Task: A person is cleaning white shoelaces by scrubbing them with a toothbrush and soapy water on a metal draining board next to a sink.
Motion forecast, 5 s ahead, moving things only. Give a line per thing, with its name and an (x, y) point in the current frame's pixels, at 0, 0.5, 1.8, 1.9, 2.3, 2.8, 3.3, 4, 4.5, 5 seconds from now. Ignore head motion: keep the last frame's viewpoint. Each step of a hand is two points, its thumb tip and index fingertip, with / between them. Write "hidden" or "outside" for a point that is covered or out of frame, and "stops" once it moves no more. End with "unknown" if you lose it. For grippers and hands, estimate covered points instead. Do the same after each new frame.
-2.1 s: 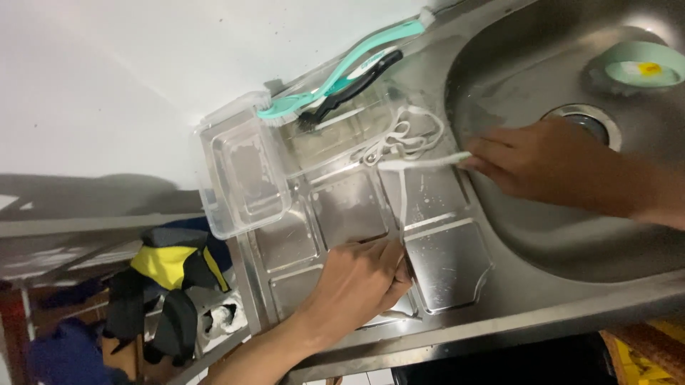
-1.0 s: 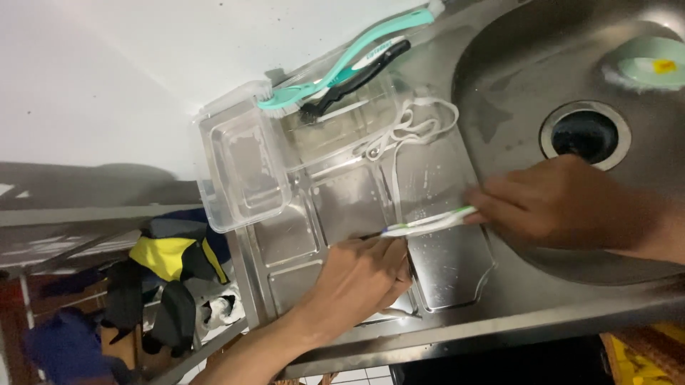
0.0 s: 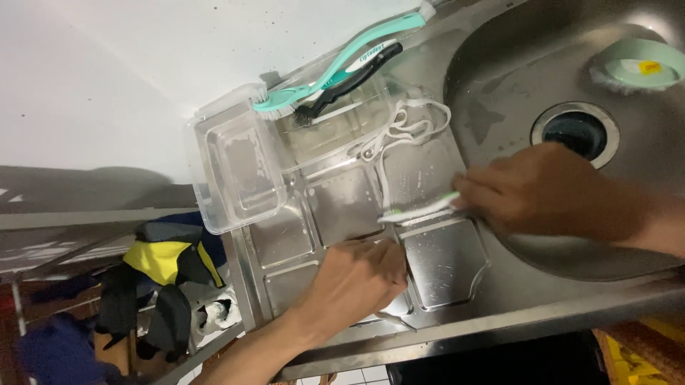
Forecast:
white and green toothbrush: (437, 206) (435, 193) (452, 217) (449, 187) (441, 192) (437, 135) (444, 144) (444, 220) (445, 212) (447, 130)
white shoelace: (383, 174) (387, 175) (406, 175) (405, 176) (405, 172) (392, 175) stops
left hand: (378, 261)/(381, 278) (390, 270)/(395, 275) (394, 267)/(382, 286) (389, 268)/(380, 289) (386, 273)/(388, 289) (394, 274)/(384, 291) (403, 281)/(384, 292) (395, 280)/(382, 296) (395, 280)/(387, 296) (407, 271)/(388, 284)
right hand: (458, 207)/(461, 184) (466, 204)/(462, 179) (465, 217)/(503, 194) (473, 188)/(498, 171) (456, 202)/(490, 179) (449, 139)/(495, 140) (463, 145)/(492, 122) (455, 223)/(483, 190) (455, 213)/(485, 182) (465, 126)/(519, 140)

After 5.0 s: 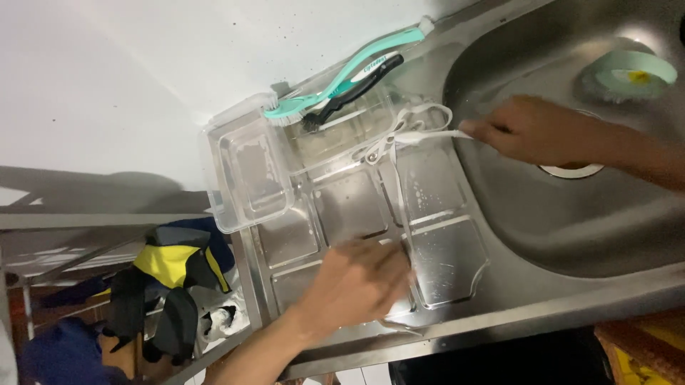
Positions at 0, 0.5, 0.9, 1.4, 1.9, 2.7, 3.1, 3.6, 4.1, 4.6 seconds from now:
white and green toothbrush: (447, 134) (456, 183) (446, 168) (448, 170) (444, 200) (470, 116) (466, 149) (454, 130) (453, 196) (444, 183)
white shoelace: (398, 176) (405, 179) (403, 172) (396, 173) (391, 173) (404, 177) (384, 195) (359, 218) (365, 199) (362, 187)
left hand: (409, 264)/(391, 278) (377, 200)/(406, 189) (380, 171)/(397, 172) (396, 181)/(388, 179) (385, 180)/(384, 176) (412, 233)/(404, 239) (362, 227)/(372, 199) (346, 269)/(354, 249) (401, 226)/(402, 224) (403, 212)/(399, 205)
right hand: (464, 129)/(516, 142) (469, 179)/(503, 159) (462, 161)/(496, 150) (462, 172)/(489, 158) (464, 198)/(456, 182) (488, 114)/(504, 110) (478, 150)/(482, 136) (486, 139)/(481, 127) (478, 204)/(466, 184) (493, 188)/(459, 171)

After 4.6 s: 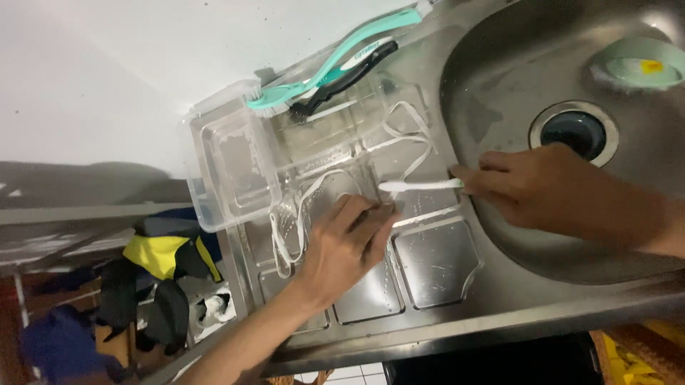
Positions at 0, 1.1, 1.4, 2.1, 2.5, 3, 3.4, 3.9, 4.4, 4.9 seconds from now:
white and green toothbrush: (441, 185) (435, 195) (431, 207) (428, 212) (430, 196) (447, 164) (441, 145) (444, 150) (447, 176) (440, 210)
white shoelace: (353, 190) (349, 195) (350, 197) (355, 199) (358, 201) (358, 200) (357, 203) (359, 199) stops
left hand: (396, 217)/(392, 210) (380, 226)/(380, 225) (383, 229)/(381, 228) (390, 238)/(390, 231) (391, 241)/(388, 237) (391, 240)/(387, 240) (393, 247)/(391, 243) (395, 228)/(381, 220) (414, 248)/(402, 220) (394, 234)/(391, 227)
right hand: (492, 191)/(457, 172) (481, 193)/(448, 172) (468, 206)/(441, 189) (470, 200)/(430, 189) (471, 198)/(438, 179) (491, 167)/(459, 141) (494, 148)/(466, 126) (500, 148)/(458, 134) (472, 181)/(467, 151) (481, 197)/(464, 188)

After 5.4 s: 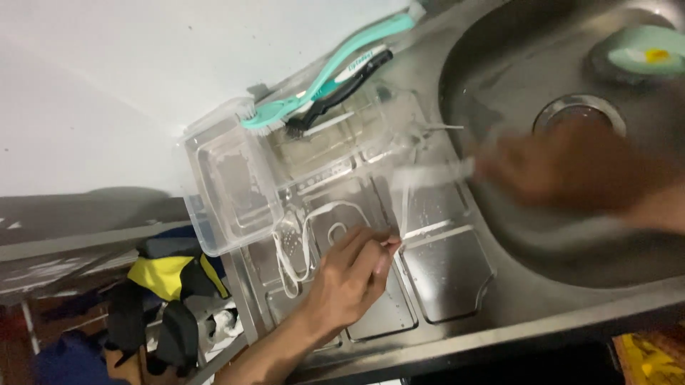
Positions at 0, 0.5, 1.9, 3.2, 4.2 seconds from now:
white and green toothbrush: (452, 170) (448, 203) (442, 212) (459, 132) (446, 154)
white shoelace: (365, 219) (366, 220) (367, 223) (379, 237) (370, 234)
left hand: (396, 250)/(381, 261) (390, 250)/(387, 265) (377, 269)/(392, 272) (380, 295)/(404, 301) (389, 276)/(400, 282)
right hand: (492, 156)/(494, 149) (480, 198)/(456, 181) (472, 213)/(448, 186) (496, 136)/(492, 121) (472, 163)/(467, 150)

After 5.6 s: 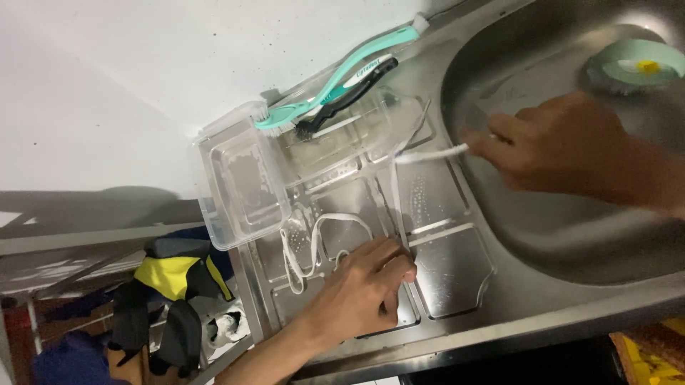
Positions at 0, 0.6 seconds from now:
white and green toothbrush: (453, 151) (445, 163)
right hand: (516, 136)/(472, 135) (487, 159)/(461, 152)

